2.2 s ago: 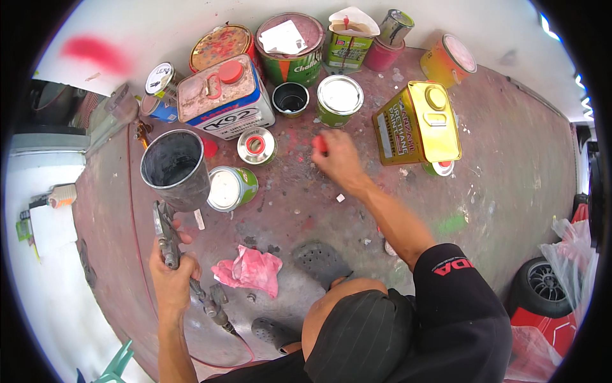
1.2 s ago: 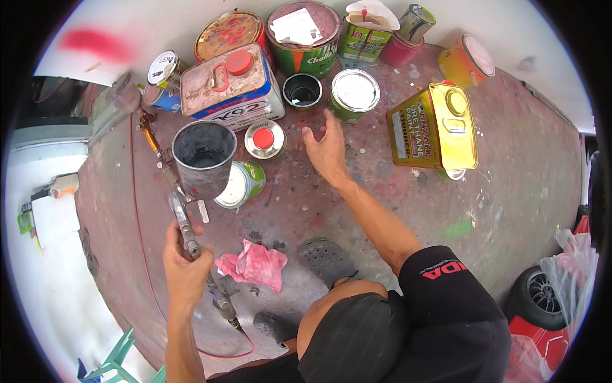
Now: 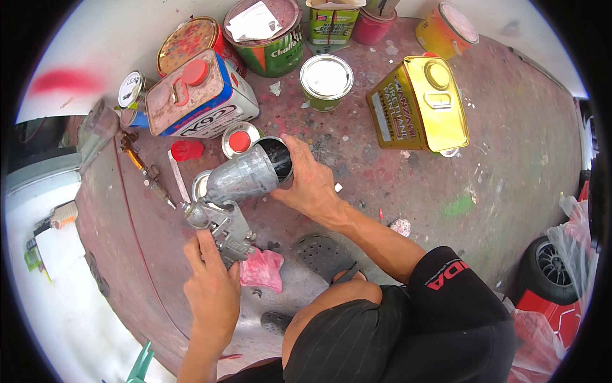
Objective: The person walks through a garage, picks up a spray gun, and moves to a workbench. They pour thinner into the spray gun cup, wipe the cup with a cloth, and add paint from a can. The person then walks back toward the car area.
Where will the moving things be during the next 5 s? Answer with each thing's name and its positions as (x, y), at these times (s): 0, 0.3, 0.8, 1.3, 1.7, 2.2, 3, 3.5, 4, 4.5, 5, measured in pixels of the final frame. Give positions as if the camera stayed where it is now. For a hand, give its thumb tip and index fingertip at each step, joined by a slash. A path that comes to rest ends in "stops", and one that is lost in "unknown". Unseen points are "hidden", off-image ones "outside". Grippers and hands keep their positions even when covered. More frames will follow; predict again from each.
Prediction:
metal spray gun with paint cup: (224, 208) (225, 209) (172, 249) (176, 340) (200, 354) (211, 349) (228, 327) (231, 320) stops
small open can of dark paint: (278, 161) (278, 163) (297, 132) stops
gold urethane thinner can: (419, 105) (419, 105) (419, 105) (409, 104) (417, 119) (324, 182) (202, 292) (205, 294) (209, 300) (214, 295) (221, 298)
red air hose: (145, 260) (146, 261) (139, 254) (142, 267) (152, 304) (164, 336) (183, 363) (182, 359) (178, 355) (176, 351) (153, 323)
left hand: (234, 267)/(200, 225) (236, 268)/(205, 228) (191, 286)/(170, 260) (191, 342)/(186, 335) (197, 353)/(210, 353) (212, 352)/(221, 346) (237, 337)/(228, 333) (240, 329)/(230, 325) stops
right hand: (276, 191)/(287, 135) (272, 193)/(284, 137) (288, 154)/(322, 113) (413, 137)/(440, 126) (431, 126)/(453, 105) (330, 257)/(375, 148) (221, 323)/(151, 324) (220, 333)/(156, 329) (222, 339)/(157, 344) (223, 338)/(159, 341) (235, 334)/(177, 312)

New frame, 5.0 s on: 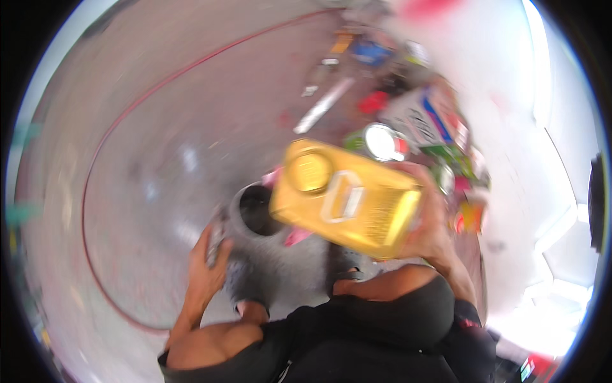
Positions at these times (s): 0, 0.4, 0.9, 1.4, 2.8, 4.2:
metal spray gun with paint cup: (234, 220) (196, 206) (184, 179) (169, 193) (220, 221) (224, 219)
gold urethane thinner can: (346, 199) (353, 204) (443, 225) (455, 212) (460, 215) (460, 215)
round paint-stained cup lid: (393, 276) (393, 276) (393, 276) (393, 276) hidden (395, 245)
red air hose: (129, 110) (224, 64) (262, 41) (199, 68) (116, 137) (134, 122)
left hand: (228, 242)/(218, 225) (200, 217)/(199, 212) (190, 196)/(184, 197) (178, 202)/(178, 202) (219, 240)/(207, 227) (222, 237)/(211, 225)
right hand: (367, 240)/(397, 167) (382, 251)/(424, 202) (452, 235)/(469, 242) (465, 215)/(476, 228) (266, 217)/(253, 207) (388, 245)/(401, 233)

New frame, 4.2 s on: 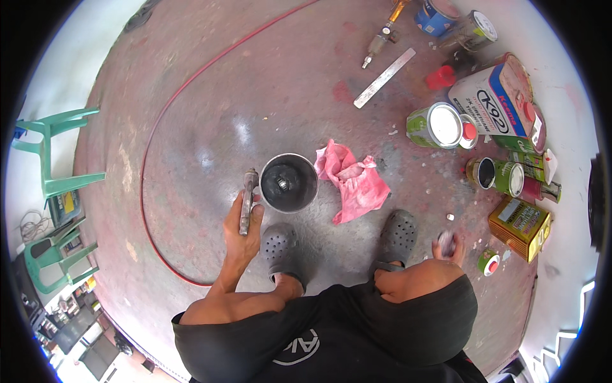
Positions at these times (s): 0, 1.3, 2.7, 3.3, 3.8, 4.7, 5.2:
metal spray gun with paint cup: (264, 190) (184, 115) hidden hidden hidden hidden hidden
round paint-stained cup lid: (447, 243) (167, 59) hidden hidden hidden hidden hidden
red air hose: (172, 99) (239, 26) hidden hidden (49, 195) (30, 176) (64, 210)
left hand: (259, 207)/(251, 194) (187, 128)/(196, 120) unknown
right hand: (439, 242)/(456, 232) (278, 158)/(282, 119) unknown

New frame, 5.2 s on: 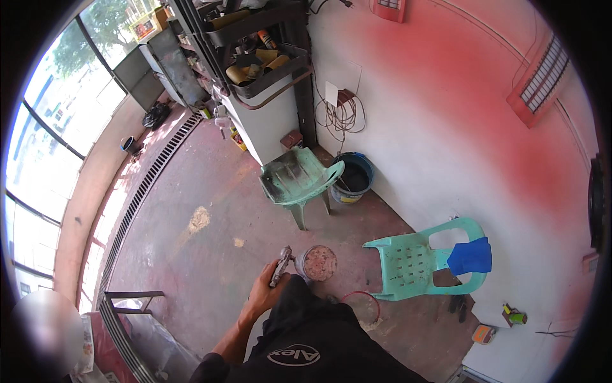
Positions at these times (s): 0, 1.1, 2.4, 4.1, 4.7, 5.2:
metal spray gun with paint cup: (295, 264) (150, 157) (117, 106) (139, 63) (159, 60) (191, 62)
round paint-stained cup lid: (320, 262) (177, 154) (128, 111) (151, 60) (173, 54) hidden
gray metal cabinet door: (155, 59) (155, 59) (155, 59) (132, 74) (132, 73) (138, 84)
left hand: (287, 277)/(280, 262) (164, 176)/(164, 176) (122, 119)/(122, 115) (144, 70)/(144, 71) (162, 68)/(167, 66) (206, 50)/(208, 50)
right hand: (376, 345)/(374, 345) (209, 189)/(215, 188) (126, 109)/(127, 111) (120, 64)/(128, 66) (100, 84)/(109, 78) (97, 97)/(96, 106)

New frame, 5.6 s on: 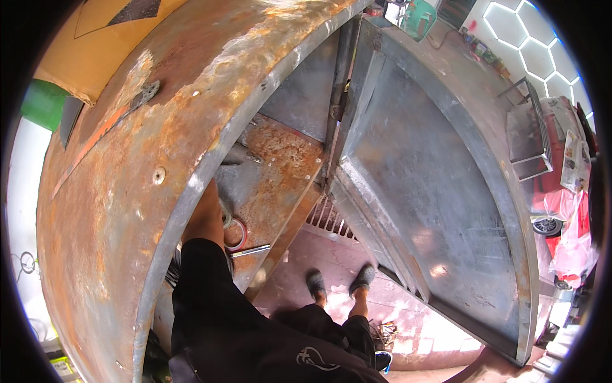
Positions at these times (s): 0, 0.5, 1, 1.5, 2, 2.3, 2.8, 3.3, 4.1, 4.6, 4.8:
metal spray gun with paint cup: (235, 153) (232, 152) (227, 150) (218, 147) hidden hidden hidden hidden hidden hidden hidden
gray metal cabinet door: (440, 191) (442, 188) (438, 190) (450, 225) (338, 269) (231, 197) (268, 132) hidden hidden hidden hidden
left hand: (191, 137)/(184, 132) (191, 127)/(193, 131) (181, 124)/(185, 131) (294, 240)/(285, 227) (359, 338)/(343, 323) (259, 311)/(239, 311) (349, 242)/(328, 243) (478, 112)/(470, 106) (506, 114)/(502, 113) (497, 77)/(493, 76) (489, 57)/(485, 56)
right hand: (530, 366)/(540, 332) (533, 369)/(545, 335) (533, 366)/(541, 333) outside/(533, 346) outside/(419, 375) (429, 370)/(431, 345) (469, 318)/(465, 296) (578, 210)/(577, 205) (559, 130)/(555, 126) (526, 106)/(524, 106) (518, 99)/(517, 102)

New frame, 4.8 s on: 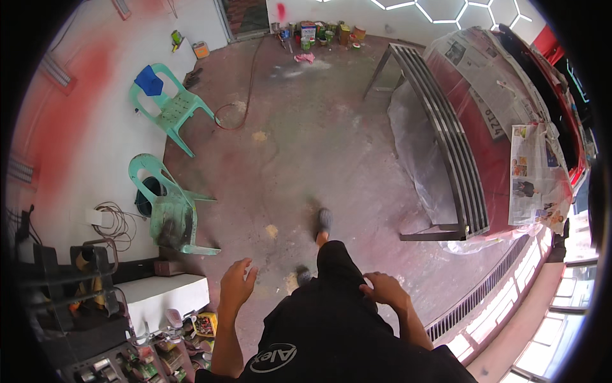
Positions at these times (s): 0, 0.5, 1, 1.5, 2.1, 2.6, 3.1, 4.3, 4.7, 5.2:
left hand: (255, 270)/(250, 261) (250, 214)/(244, 214) (228, 143)/(225, 146) (226, 134)/(223, 139) (207, 125)/(204, 129) (220, 115)/(218, 120) (206, 136)/(203, 141) (240, 89)/(239, 93) (234, 93)/(235, 98) (211, 56)/(212, 60)
right hand: (362, 287)/(365, 276) (345, 173)/(348, 168) (331, 164)/(337, 168) (328, 152)/(332, 160) (315, 164)/(315, 170) (305, 181)/(305, 186) (282, 191)/(285, 195) (320, 61)/(322, 67) (299, 46)/(302, 51) (285, 38)/(289, 43)

